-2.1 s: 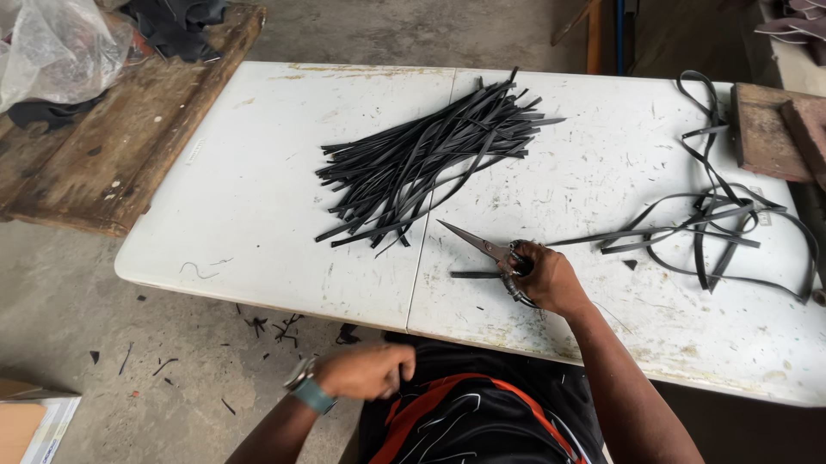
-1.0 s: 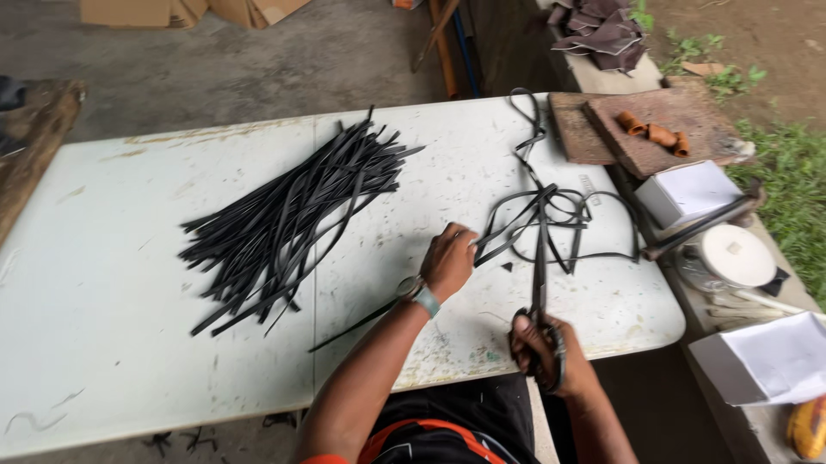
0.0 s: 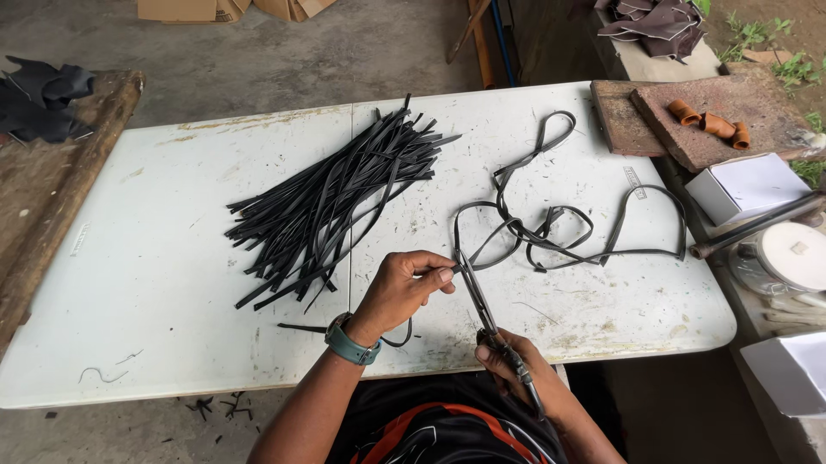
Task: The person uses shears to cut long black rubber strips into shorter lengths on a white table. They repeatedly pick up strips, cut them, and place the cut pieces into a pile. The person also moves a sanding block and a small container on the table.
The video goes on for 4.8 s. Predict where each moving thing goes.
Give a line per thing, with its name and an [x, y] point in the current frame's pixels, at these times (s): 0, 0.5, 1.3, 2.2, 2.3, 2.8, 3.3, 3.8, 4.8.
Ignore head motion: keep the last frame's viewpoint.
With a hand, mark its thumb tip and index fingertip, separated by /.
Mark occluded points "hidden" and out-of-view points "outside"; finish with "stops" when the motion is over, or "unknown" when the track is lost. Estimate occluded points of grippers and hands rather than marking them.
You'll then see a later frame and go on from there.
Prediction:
large black-handled shears: [492, 333] [508, 322] [579, 247] [643, 251] [684, 253] [669, 289] [562, 227] [667, 163] [492, 360]
long black rubber strip: [529, 232] [531, 235] [526, 233] [538, 239] [540, 239] [546, 240] [542, 225] [581, 201] [574, 235]
short black rubber strip: hidden hidden [426, 314] [409, 328] [372, 285] [366, 187] hidden hidden hidden
left hand: [450, 271]/[454, 270] [450, 269]/[456, 267] [463, 307]/[452, 291] [447, 308]/[449, 292] [386, 291]/[387, 275] [397, 138]/[379, 107] [506, 183]/[500, 182] [265, 251]/[266, 242] [438, 285]/[442, 289]
right hand: [474, 346]/[478, 359] [476, 338]/[490, 350] [541, 266]/[551, 264] [606, 255]/[617, 256] [637, 263]/[653, 265] [624, 298]/[640, 302] [553, 264]/[571, 241] [662, 193]/[681, 184] [483, 373]/[499, 367]

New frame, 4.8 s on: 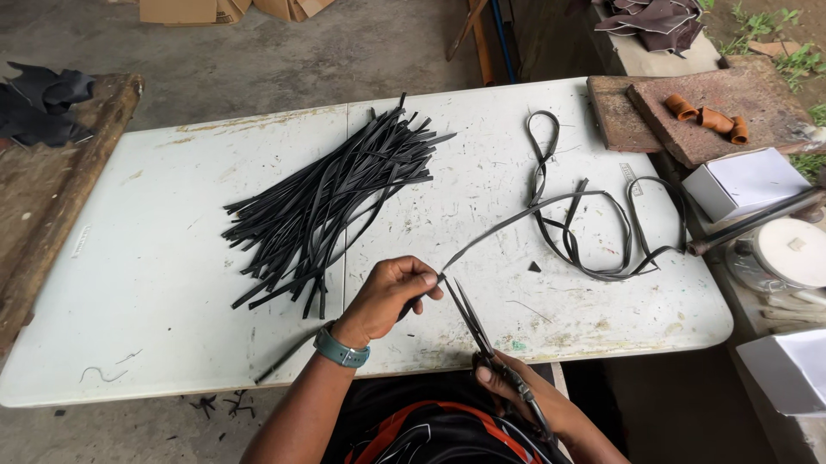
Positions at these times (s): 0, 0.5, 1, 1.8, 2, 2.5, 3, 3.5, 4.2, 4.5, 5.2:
large black-handled shears: [489, 353] [490, 349] [492, 349] [513, 311] [505, 279] [526, 325] [559, 313] [601, 219] [516, 346] [499, 340] [506, 344]
long black rubber strip: [568, 227] [562, 230] [565, 229] [564, 232] [563, 231] [567, 230] [567, 230] [559, 219] [568, 240] [552, 240] [547, 255]
short black rubber strip: hidden hidden [344, 332] [342, 335] [347, 339] [342, 333] [363, 282] stops
left hand: [433, 278]/[438, 283] [441, 292]/[445, 293] [444, 294]/[448, 294] [450, 303]/[449, 305] [456, 314]/[452, 315] [438, 293]/[442, 295] [496, 218]/[481, 198] [392, 302]/[384, 301] [463, 266]/[467, 270] [457, 285]/[464, 282] [458, 289]/[468, 288]
right hand: [480, 366]/[497, 360] [479, 364]/[492, 373] [473, 368]/[491, 384] [480, 330]/[491, 339] [469, 314]/[487, 309] [522, 341]/[543, 338] [535, 320]/[539, 340] [588, 227]/[587, 249] [509, 366]/[510, 379] [482, 355]/[483, 363] [482, 354]/[493, 368]

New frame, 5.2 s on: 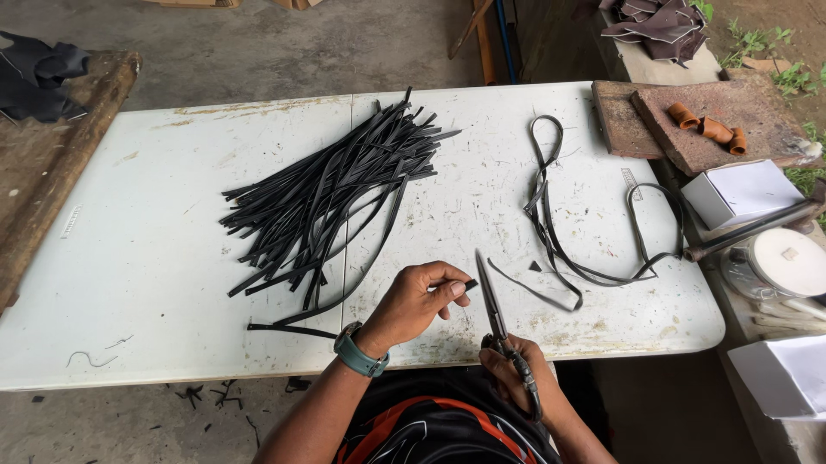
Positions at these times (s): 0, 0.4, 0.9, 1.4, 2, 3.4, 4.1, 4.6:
large black-handled shears: [503, 342] [493, 332] [529, 274] [559, 286] [589, 277] [582, 247] [751, 84] [681, 146]
long black rubber strip: [561, 251] [561, 251] [561, 251] [561, 251] [561, 251] [546, 230] [548, 203] [581, 189]
short black rubber strip: [387, 329] [439, 367] [452, 366] [458, 371] [457, 362] hidden hidden hidden
short black rubber strip: hidden hidden hidden hidden hidden hidden [312, 291] [356, 337]
left hand: [461, 285]/[470, 285] [464, 279]/[470, 276] [472, 286]/[477, 287] [484, 291]/[489, 294] [458, 271]/[465, 269] [455, 307]/[446, 292] [309, 271]/[309, 259] [395, 304]/[387, 309]
right hand: [480, 351]/[490, 365] [473, 345]/[479, 347] [478, 280]/[499, 288] [506, 292]/[525, 300] [542, 283]/[556, 286] [579, 258]/[595, 261] [714, 93]/[757, 105] [656, 170]/[667, 174]

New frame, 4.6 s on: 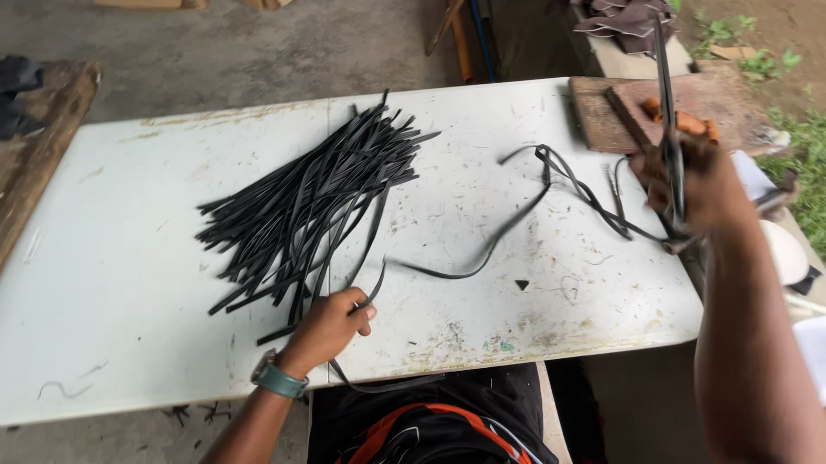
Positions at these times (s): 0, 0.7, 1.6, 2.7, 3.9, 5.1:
large black-handled shears: [670, 144] [499, 353] [454, 360] [554, 332] [616, 189] [509, 349]
long black rubber strip: [568, 187] [540, 219] [530, 243] [539, 238] [544, 227] [586, 245]
short black rubber strip: [338, 348] [336, 279] hidden hidden hidden hidden
left hand: [378, 312]/[369, 317] [351, 291]/[349, 288] [417, 320]/[423, 307] [415, 79]/[404, 15] [443, 308]/[435, 289] [470, 302]/[469, 303]
right hand: [644, 169]/[654, 173] [489, 366]/[489, 391] [442, 375]/[448, 394] [527, 345]/[528, 369] [595, 232]/[620, 213] [492, 365]/[507, 379]

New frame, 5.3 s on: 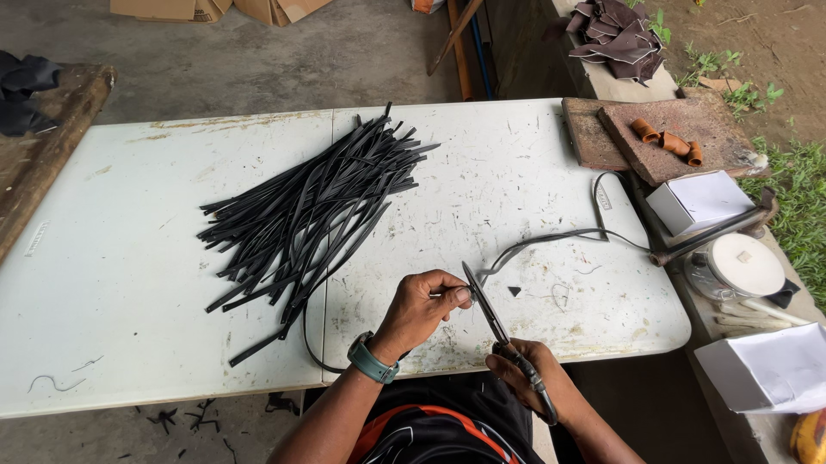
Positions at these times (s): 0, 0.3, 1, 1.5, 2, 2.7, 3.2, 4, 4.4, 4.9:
large black-handled shears: [505, 343] [536, 287] [533, 312] [503, 339] [530, 282] [591, 236] [594, 254] [475, 266] [532, 242] [530, 243]
long black rubber strip: [572, 233] [577, 231] [574, 230] [579, 232] [583, 225] [555, 228] [555, 228] [561, 227] [571, 230] [596, 252]
short black rubber strip: hidden hidden hidden hidden [344, 352] [325, 291] [296, 138] hidden hidden hidden
left hand: [467, 292]/[468, 295] [472, 307]/[469, 262] [454, 293]/[452, 267] [471, 295]/[453, 278] [467, 281]/[468, 274] [338, 282]/[357, 280] [328, 109]/[308, 85] [426, 285]/[435, 282] [420, 284]/[414, 267] [479, 284]/[479, 283]
right hand: [485, 357]/[503, 375] [490, 325]/[504, 317] [523, 321]/[515, 344] [489, 359]/[502, 371] [478, 319]/[497, 310] [532, 248]/[559, 258] [557, 269]/[576, 273] [474, 287]/[481, 280] [495, 268]/[513, 265] [488, 273]/[508, 267]

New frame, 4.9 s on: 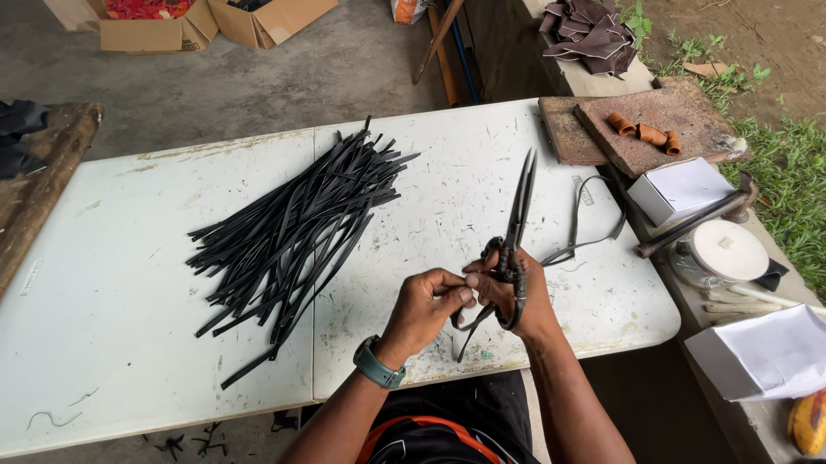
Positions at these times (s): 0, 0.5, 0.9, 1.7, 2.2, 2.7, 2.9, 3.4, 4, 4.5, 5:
large black-handled shears: [511, 245] [509, 335] [507, 331] [527, 288] [506, 282] [504, 250] [463, 270] [519, 235] [559, 204] [493, 340] [469, 337]
long black rubber strip: [570, 250] [520, 272] [526, 275] [533, 266] [528, 271] [527, 266] [508, 282] [446, 280] [517, 240] [513, 237] [514, 254]
left hand: [465, 289]/[465, 289] [447, 277]/[451, 279] [460, 285]/[460, 290] [461, 279]/[472, 276] [456, 273]/[459, 259] [413, 263]/[408, 252] [403, 256]/[398, 250] [212, 332]/[204, 329] [468, 283]/[464, 282] [424, 264]/[427, 274] [432, 291]/[432, 300]
right hand: [472, 278]/[492, 270] [505, 356]/[507, 335] [494, 352]/[506, 358] [547, 296]/[569, 291] [474, 323]/[493, 303] [463, 273]/[476, 270] [437, 307]/[450, 291] [522, 246]/[530, 238] [555, 226]/[564, 211] [483, 349]/[494, 373] [456, 351]/[464, 362]

